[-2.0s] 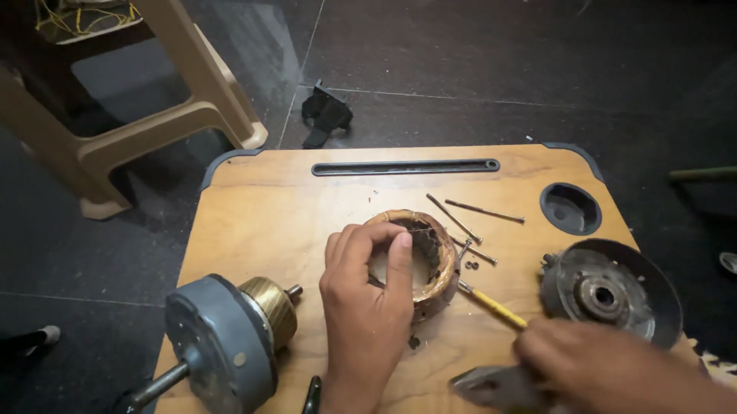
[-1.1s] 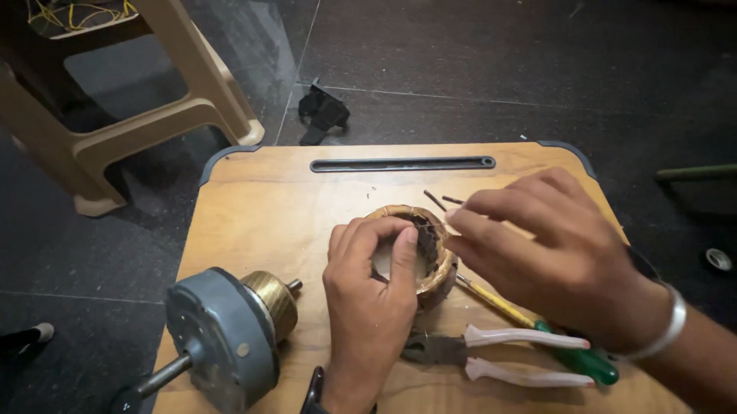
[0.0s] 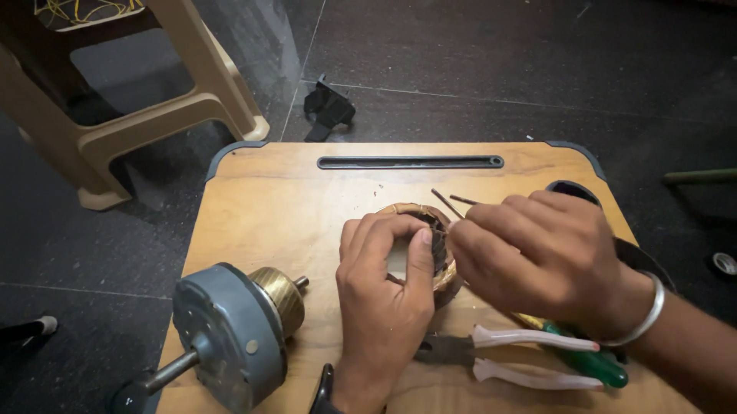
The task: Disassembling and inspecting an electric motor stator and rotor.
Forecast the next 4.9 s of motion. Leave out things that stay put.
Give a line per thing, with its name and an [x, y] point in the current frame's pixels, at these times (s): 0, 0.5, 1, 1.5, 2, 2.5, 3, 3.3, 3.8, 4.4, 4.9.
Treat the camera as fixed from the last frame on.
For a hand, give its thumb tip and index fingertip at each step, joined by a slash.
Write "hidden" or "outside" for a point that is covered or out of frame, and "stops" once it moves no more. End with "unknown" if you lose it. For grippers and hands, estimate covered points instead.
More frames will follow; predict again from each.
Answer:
left hand: [426, 233]/[422, 230] [425, 234]/[422, 230] [431, 234]/[424, 226] [457, 248]/[428, 220] [430, 263]/[422, 254] [405, 293]/[399, 287] [406, 288]/[402, 282] [411, 287]/[405, 273] [424, 281]/[418, 268] [403, 366]/[393, 364] [385, 326]/[390, 339]
right hand: [448, 242]/[459, 232] [459, 223]/[458, 241] [477, 212]/[473, 225] [458, 219]/[451, 224] [458, 216]/[456, 219] [459, 300]/[454, 290] [434, 335]/[434, 330] [402, 391]/[413, 385] [441, 277]/[432, 253] [420, 373]/[424, 360] [395, 403]/[400, 380]

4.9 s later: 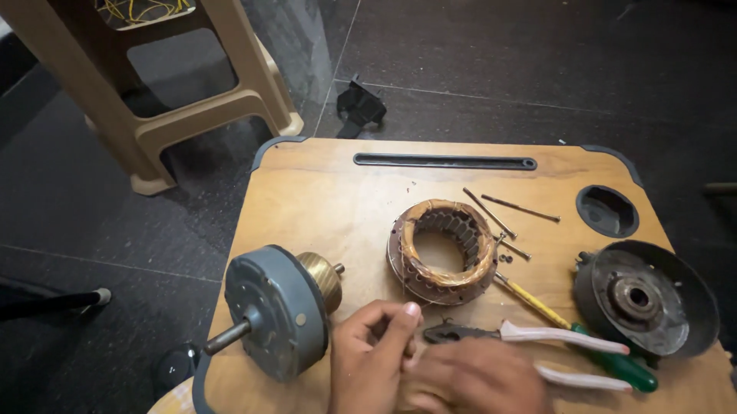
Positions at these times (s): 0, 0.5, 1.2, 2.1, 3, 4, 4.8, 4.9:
left hand: [414, 310]/[418, 323] [416, 318]/[415, 337] [419, 321]/[415, 341] [422, 322]/[418, 340] [419, 320]/[416, 339] [430, 317]/[423, 284] [416, 318]/[409, 289] [424, 322]/[413, 289]
right hand: [425, 380]/[431, 359] [454, 318]/[440, 297] [488, 227]/[496, 218] [468, 308]/[435, 308] [496, 281]/[503, 272] [457, 322]/[452, 316] [453, 366]/[432, 322] [457, 357]/[441, 320]

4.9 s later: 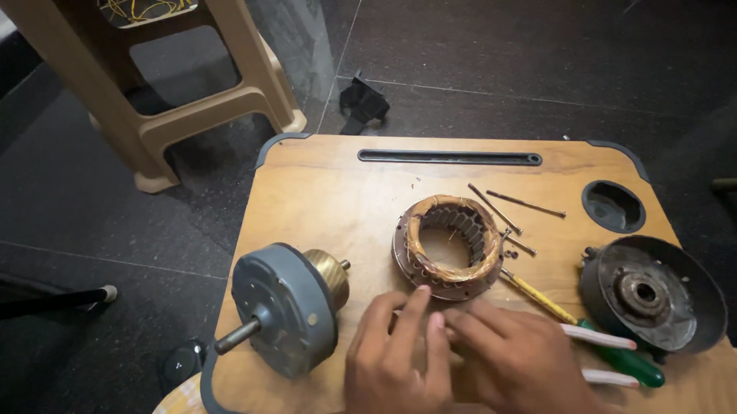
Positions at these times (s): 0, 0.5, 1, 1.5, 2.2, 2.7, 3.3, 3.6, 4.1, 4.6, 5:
left hand: [433, 322]/[422, 289] [454, 336]/[443, 288] [458, 329]/[447, 296] [449, 303]/[445, 290] [436, 283]/[428, 278] [428, 280]/[422, 274] [439, 289]/[428, 286] [439, 289]/[428, 285] [439, 288]/[431, 285] [439, 287]/[431, 285] [439, 284]/[427, 280]
right hand: [467, 357]/[450, 320] [484, 325]/[479, 316] [497, 290]/[513, 299] [495, 263]/[498, 273] [496, 255]/[503, 253] [500, 262]/[500, 247] [502, 260]/[502, 246] [505, 260]/[503, 247] [500, 283]/[494, 268] [480, 335]/[482, 320] [483, 339]/[488, 323]

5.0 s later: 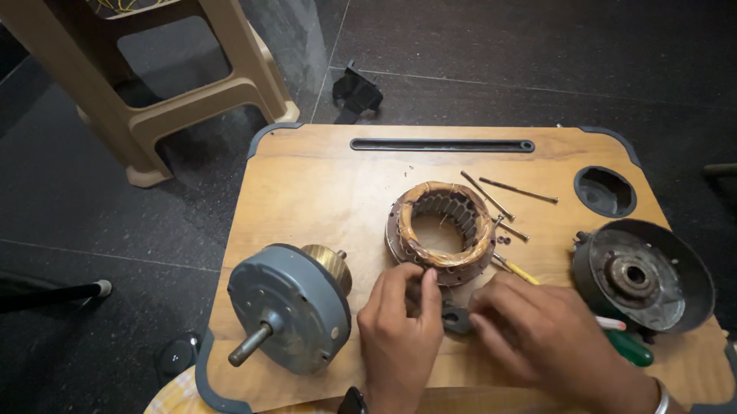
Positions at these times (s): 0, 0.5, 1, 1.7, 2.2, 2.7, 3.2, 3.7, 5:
left hand: [431, 273]/[418, 270] [426, 271]/[418, 272] [427, 273]/[409, 251] [426, 275]/[395, 228] stops
right hand: [475, 327]/[479, 310] [483, 274]/[490, 271] [487, 261]/[496, 256] [490, 244]/[507, 224] [592, 181]/[573, 199] [505, 257]/[507, 244] [553, 269]/[543, 299] [588, 308]/[587, 388] [568, 276]/[555, 294]

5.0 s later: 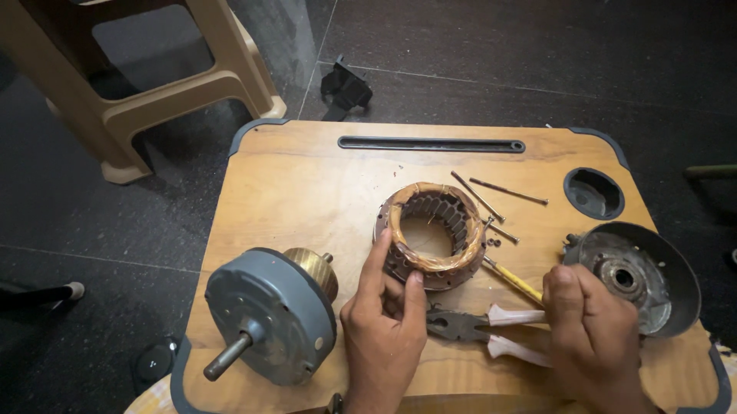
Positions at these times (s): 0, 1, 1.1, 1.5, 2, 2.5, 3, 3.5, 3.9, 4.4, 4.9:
pliers with pale pink handles: [497, 330] [497, 330] [497, 330] [497, 330] [497, 330] [557, 360] [574, 322] [558, 310] [560, 310] [556, 300] [570, 309]
left hand: [414, 280]/[383, 230] [414, 279]/[385, 233] [415, 278]/[385, 232] [436, 245]/[415, 210] [432, 273]/[409, 233] [489, 255]/[456, 219] [475, 262]/[456, 255] [470, 262]/[454, 255] [457, 264]/[453, 253] stops
right hand: [559, 279]/[546, 297] [529, 295]/[520, 258] [527, 282]/[521, 254] [534, 224]/[528, 197] [558, 366]/[527, 300] [622, 379]/[596, 339] [627, 389]/[608, 326] [588, 378]/[591, 311] [593, 379]/[594, 315] [589, 374]/[592, 312] [613, 370]/[602, 324]

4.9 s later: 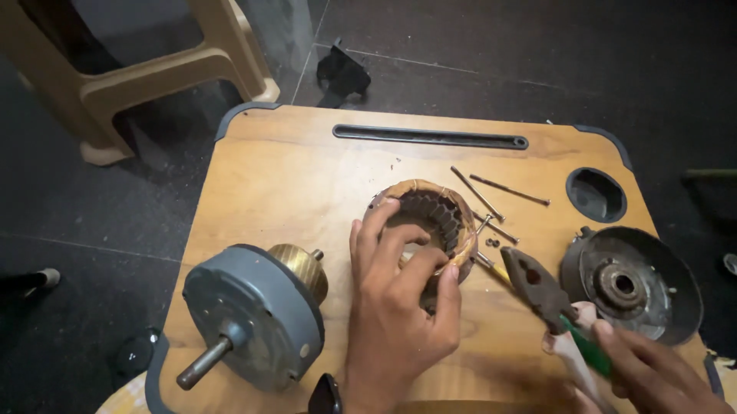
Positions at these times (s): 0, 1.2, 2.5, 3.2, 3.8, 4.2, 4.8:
pliers with pale pink handles: [564, 322] [539, 322] [564, 333] [535, 334] [561, 306] [566, 275] [562, 273]
right hand: [602, 382]/[594, 334] [575, 396]/[581, 332] [575, 347]/[535, 348] [555, 387]/[564, 339] [598, 342]/[591, 278] [619, 306]/[591, 248] [608, 299]/[579, 243]

